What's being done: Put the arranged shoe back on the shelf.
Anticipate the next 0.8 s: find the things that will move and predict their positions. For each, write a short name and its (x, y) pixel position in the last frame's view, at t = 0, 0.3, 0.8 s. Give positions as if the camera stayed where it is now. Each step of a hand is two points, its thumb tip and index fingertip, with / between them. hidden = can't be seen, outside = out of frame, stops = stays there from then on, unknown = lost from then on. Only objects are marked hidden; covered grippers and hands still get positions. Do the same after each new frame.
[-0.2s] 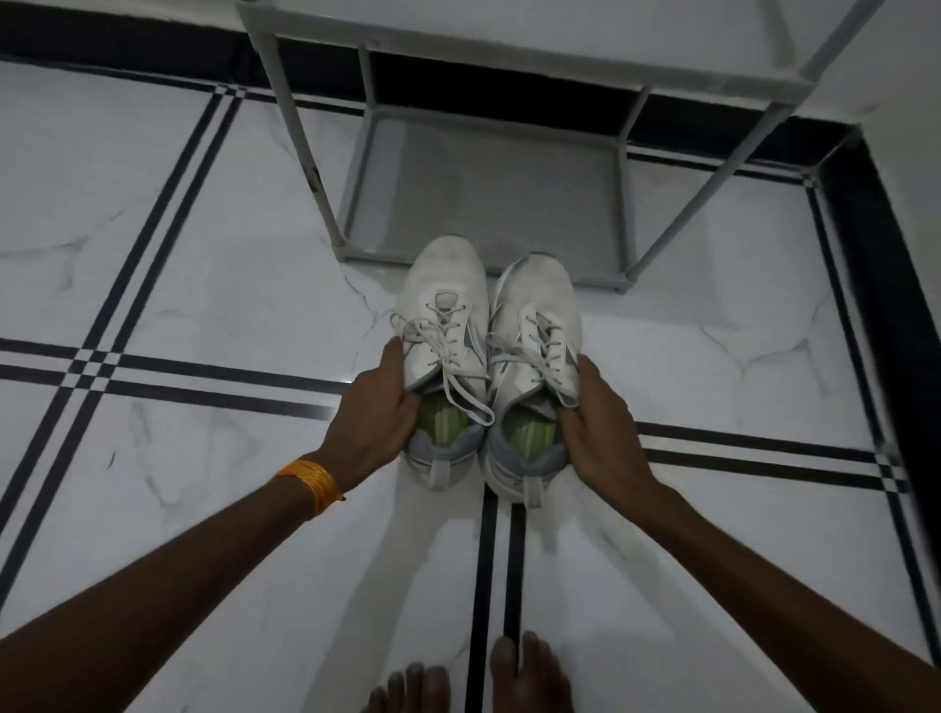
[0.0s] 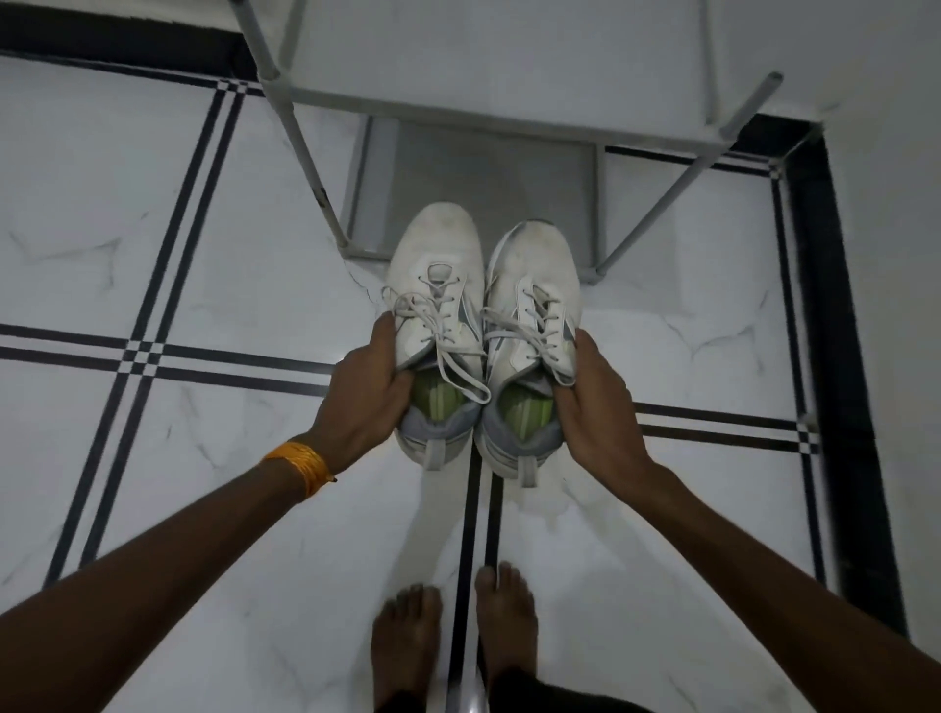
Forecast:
white sneaker: (437, 332) (462, 161) outside
white sneaker: (528, 348) (622, 199) outside
left hand: (412, 359)/(403, 309) (413, 200)/(399, 117) outside
right hand: (556, 370)/(554, 337) (677, 221)/(672, 173) outside

